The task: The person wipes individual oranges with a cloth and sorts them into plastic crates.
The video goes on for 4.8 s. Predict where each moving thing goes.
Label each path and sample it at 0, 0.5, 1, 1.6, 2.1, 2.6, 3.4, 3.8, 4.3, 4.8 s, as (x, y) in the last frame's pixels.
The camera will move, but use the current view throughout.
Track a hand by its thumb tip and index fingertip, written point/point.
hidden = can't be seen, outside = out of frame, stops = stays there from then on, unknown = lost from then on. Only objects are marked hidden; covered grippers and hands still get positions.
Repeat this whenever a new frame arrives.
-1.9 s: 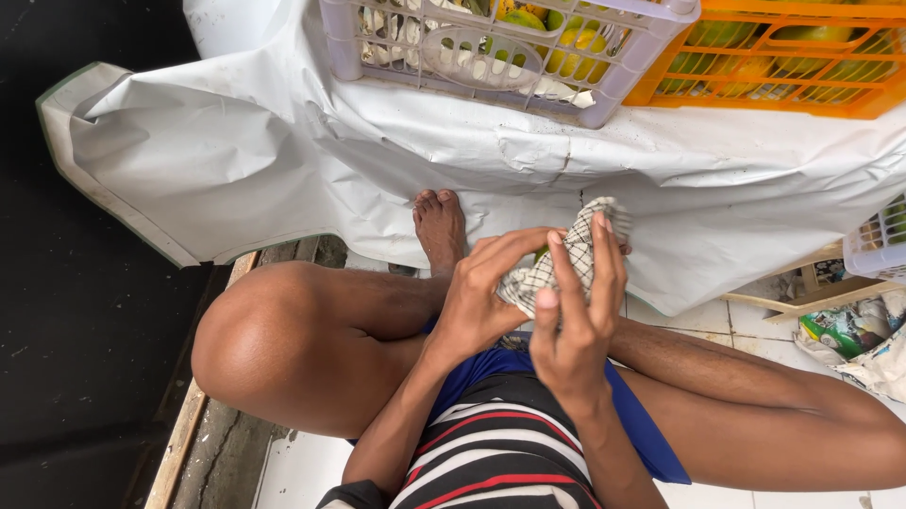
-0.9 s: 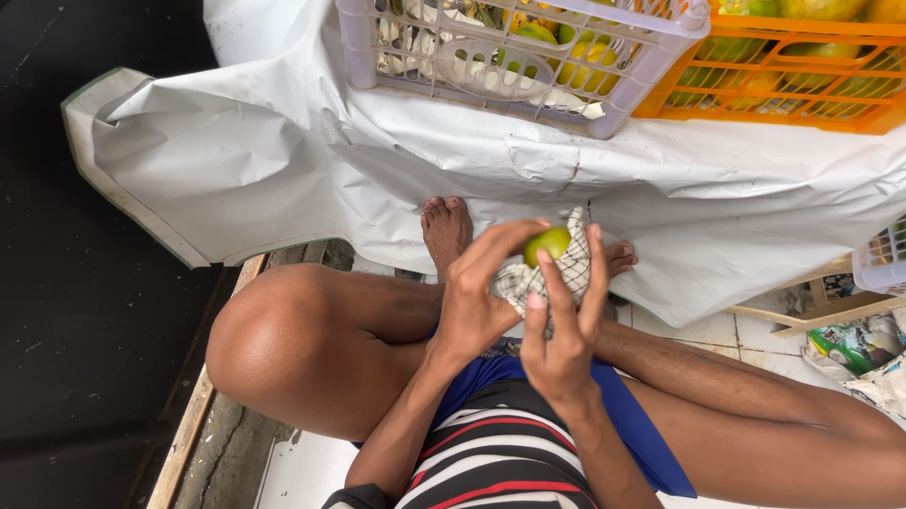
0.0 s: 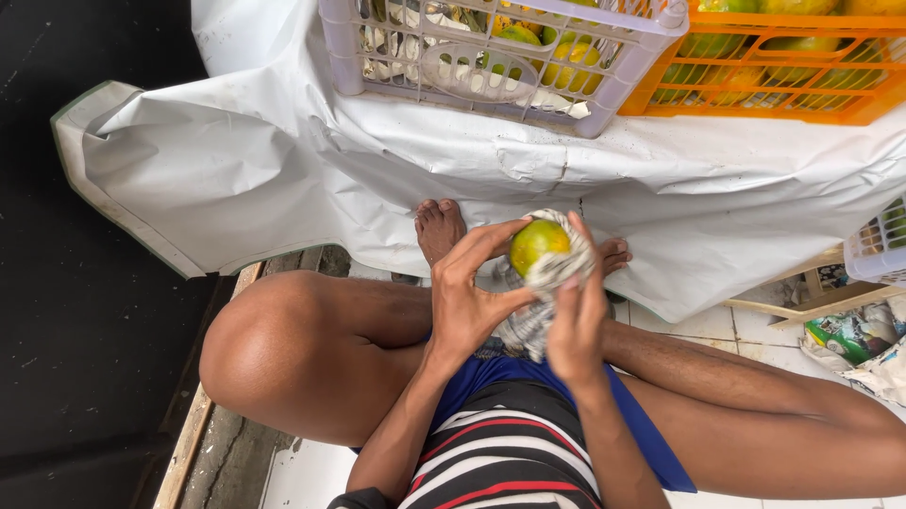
green-yellow orange: (539, 249) (545, 261) (549, 267) (560, 262) (565, 276) (579, 292) (566, 293) (551, 247) (551, 242) (563, 277)
white checkered cloth: (555, 280) (557, 281) (552, 285) (563, 287) (575, 306) (592, 319) (573, 271) (548, 272) (550, 265) (576, 275)
left hand: (551, 286)/(528, 220) (548, 292)/(532, 236) (548, 302)/(538, 248) (568, 302)/(557, 234) (569, 305)/(562, 244) (575, 330)/(572, 253) (571, 315)/(562, 266) (557, 291)/(543, 238) (553, 291)/(541, 231) (566, 310)/(562, 244)
right hand: (569, 273)/(567, 217) (566, 307)/(568, 244) (580, 297)/(562, 235) (587, 282)/(587, 233) (607, 268)/(574, 232) (605, 245)/(546, 238) (578, 264)/(568, 231) (553, 275)/(562, 232) (559, 262)/(562, 212) (609, 252)/(585, 204)

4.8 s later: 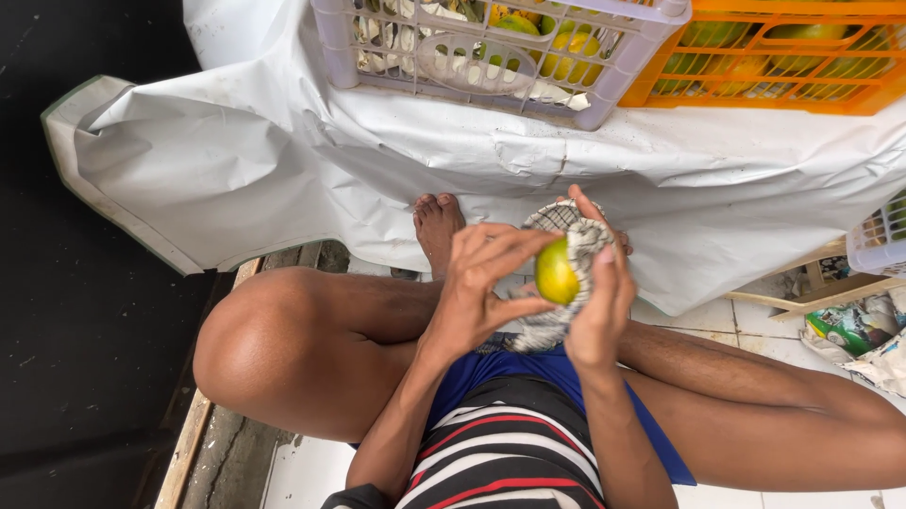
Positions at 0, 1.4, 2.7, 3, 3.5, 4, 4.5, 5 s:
green-yellow orange: (561, 270) (578, 257) (870, 16) outside outside outside outside outside
white checkered cloth: (573, 269) (609, 301) outside outside outside outside outside outside
left hand: (564, 304)/(559, 237) (547, 293)/(556, 206) (546, 268)/(563, 194) (547, 268)/(563, 193) (548, 269)/(569, 198) (532, 250)/(550, 180) outside outside
right hand: (607, 245)/(582, 196) (558, 293)/(588, 222) (841, 58)/outside outside outside outside outside outside

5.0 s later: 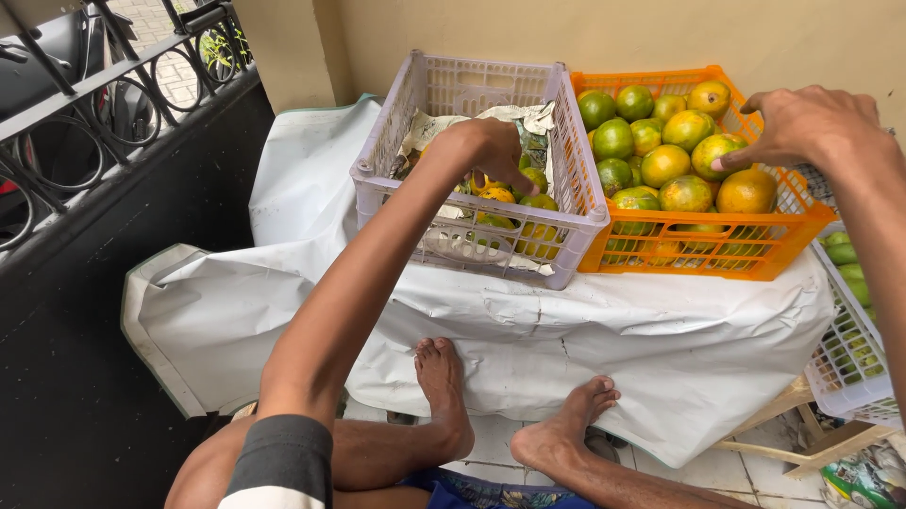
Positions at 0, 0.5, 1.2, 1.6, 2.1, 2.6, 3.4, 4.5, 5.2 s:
white checkered cloth: (821, 181) (823, 177) (822, 179) (797, 177) (638, 293) (559, 411) (545, 394) (543, 372) (545, 392)
green-yellow orange: (493, 226) (493, 226) (498, 212) (564, 126) (543, 314) (494, 380) (515, 380) stops
left hand: (529, 200)/(499, 185) (509, 227)/(481, 215) (521, 215)/(488, 199) (574, 118)/(566, 121) (534, 314)/(535, 274) (491, 389)/(488, 347) (525, 408)/(509, 351) (501, 382)/(515, 348) (531, 423)/(513, 354)
right hand: (716, 169)/(759, 108) (713, 162)/(754, 101) (710, 140)/(756, 96) (726, 125)/(735, 75) (647, 300)/(626, 249) (571, 393)/(590, 390) (562, 441)/(560, 385) (545, 405)/(556, 370) (545, 426)/(545, 388)

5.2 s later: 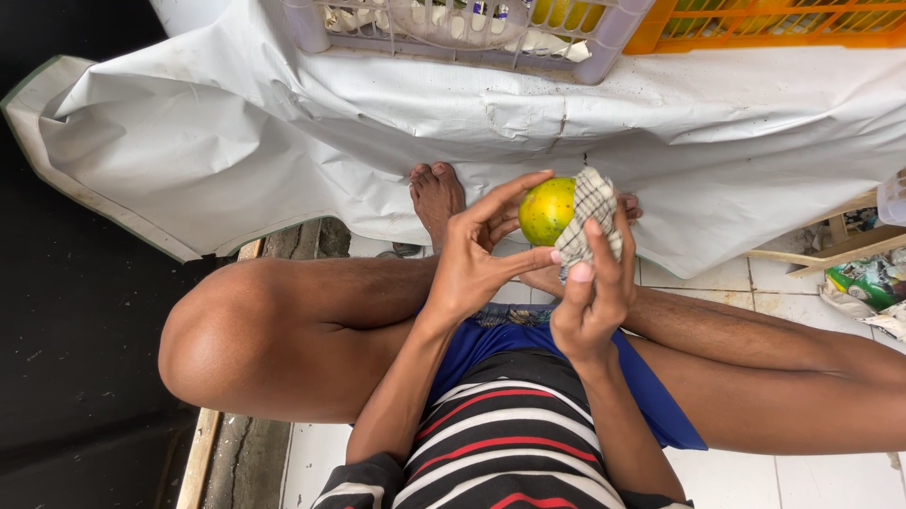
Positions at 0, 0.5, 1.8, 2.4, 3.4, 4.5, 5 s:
white checkered cloth: (590, 219) (570, 223) (601, 191) (597, 200) (592, 195) (588, 220) (561, 216)
green-yellow orange: (552, 211) (549, 205) (571, 227) (561, 216) (556, 220) (552, 215) (537, 214)
left hand: (568, 258)/(546, 170) (563, 243)/(541, 170) (578, 269)/(566, 183) (567, 260)/(546, 172) (567, 263)/(547, 173) (560, 250)/(542, 175) (553, 251)/(535, 180)
right hand: (587, 261)/(592, 214) (555, 255)/(558, 205) (617, 223)/(604, 164) (612, 229)/(606, 172) (600, 227)/(596, 172) (572, 256)/(604, 199) (544, 249)/(543, 206)

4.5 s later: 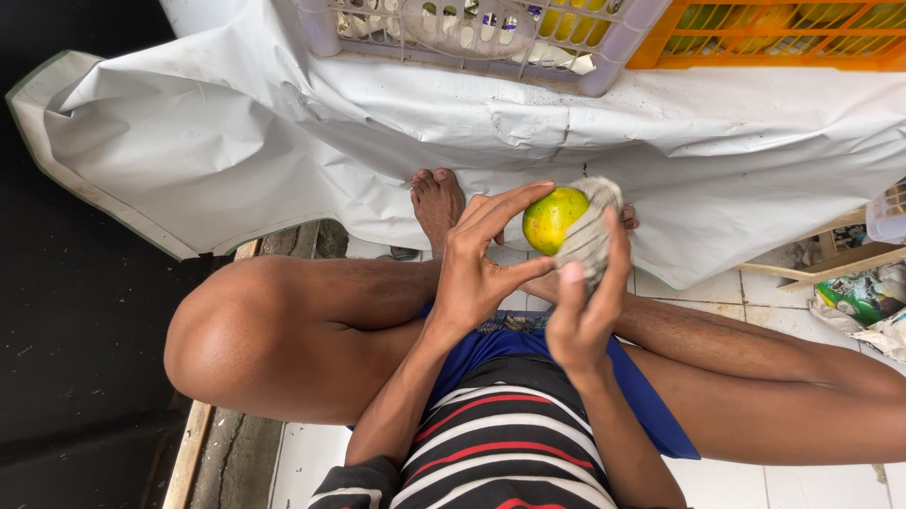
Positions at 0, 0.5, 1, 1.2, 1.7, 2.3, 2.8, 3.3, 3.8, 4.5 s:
white checkered cloth: (592, 226) (565, 222) (583, 224) (570, 220) (572, 233) (585, 220) (580, 220) (599, 212) (607, 222) (601, 204)
green-yellow orange: (556, 221) (542, 220) (548, 221) (548, 227) (550, 233) (565, 252) (561, 254) (565, 223) (567, 221) (572, 240)
left hand: (564, 255)/(548, 182) (557, 256)/(541, 187) (560, 260)/(541, 189) (564, 264)/(549, 196) (564, 273)/(550, 199) (574, 285)/(573, 213) (571, 282)/(557, 228) (570, 245)/(566, 174) (580, 266)/(563, 182) (577, 278)/(571, 203)
right hand: (575, 261)/(608, 206) (547, 254)/(547, 212) (575, 248)/(591, 199) (549, 241)/(557, 196) (551, 255)/(555, 210) (570, 237)/(580, 191) (568, 239)/(575, 189) (588, 246)/(606, 191) (583, 259)/(613, 210) (587, 248)/(610, 187)

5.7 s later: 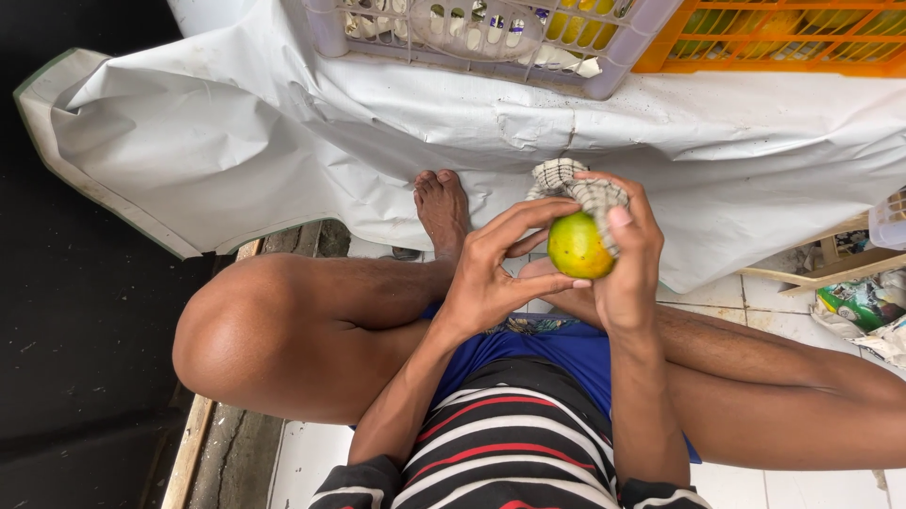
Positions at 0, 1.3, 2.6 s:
white checkered cloth: (586, 195) (592, 238) (599, 204)
green-yellow orange: (582, 245) (569, 227) (573, 243)
right hand: (610, 215)/(583, 176) (554, 276)/(577, 239) (619, 239)/(597, 179)

